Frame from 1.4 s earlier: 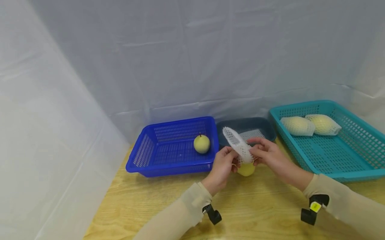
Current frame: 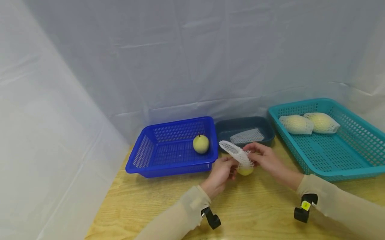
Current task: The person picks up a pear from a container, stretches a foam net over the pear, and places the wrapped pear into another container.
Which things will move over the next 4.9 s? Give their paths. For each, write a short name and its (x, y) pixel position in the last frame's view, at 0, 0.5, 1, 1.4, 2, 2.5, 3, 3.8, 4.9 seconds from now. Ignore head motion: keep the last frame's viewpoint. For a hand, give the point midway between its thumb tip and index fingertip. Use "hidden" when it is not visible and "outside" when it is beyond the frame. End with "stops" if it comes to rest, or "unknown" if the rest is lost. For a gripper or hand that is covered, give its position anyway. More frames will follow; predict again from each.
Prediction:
yellow pear: (245, 167) (245, 167) (245, 167) (245, 167) (245, 167) (245, 167) (245, 163) (244, 163) (245, 158)
white foam net: (238, 154) (237, 154) (241, 153) (242, 154) (244, 158) (244, 161) (244, 163) (244, 163) (244, 156)
left hand: (233, 160) (229, 157) (230, 158) (229, 160) (229, 165) (228, 172) (233, 175) (235, 166) (236, 159)
right hand: (239, 150) (241, 150) (245, 150) (247, 154) (248, 158) (247, 159) (246, 159) (246, 162) (242, 155)

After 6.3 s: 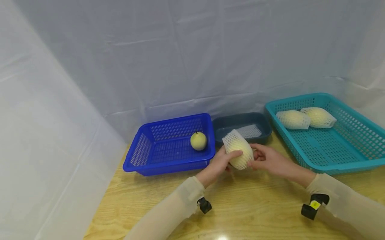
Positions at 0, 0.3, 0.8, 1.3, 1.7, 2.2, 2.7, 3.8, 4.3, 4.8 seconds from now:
right hand: (240, 152) (239, 151) (240, 149) (239, 149) (243, 141) (240, 144) (239, 146) stops

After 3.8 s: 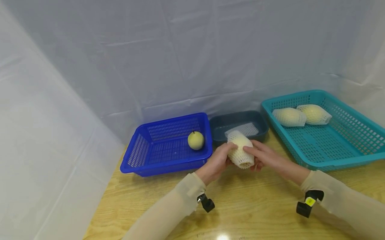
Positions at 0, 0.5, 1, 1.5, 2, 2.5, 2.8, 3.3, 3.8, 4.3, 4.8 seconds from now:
left hand: (233, 145) (234, 144) (231, 145) (234, 145) (235, 145) (233, 147) (233, 149) stops

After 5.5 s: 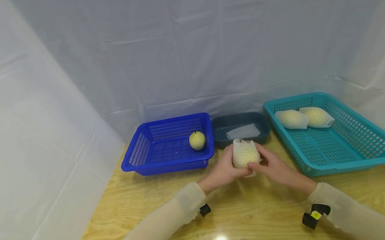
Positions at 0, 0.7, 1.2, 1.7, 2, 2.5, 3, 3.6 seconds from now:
yellow pear: (246, 156) (248, 158) (248, 157) (249, 156) (251, 155) (264, 146) (279, 130) (298, 116)
white foam net: (246, 156) (248, 157) (248, 156) (249, 154) (251, 154) (264, 145) (278, 129) (298, 115)
left hand: (241, 155) (239, 156) (240, 156) (239, 154) (241, 155) (246, 162) (272, 162) (297, 157)
right hand: (240, 150) (241, 152) (240, 151) (243, 152) (245, 151) (257, 142) (271, 125) (287, 113)

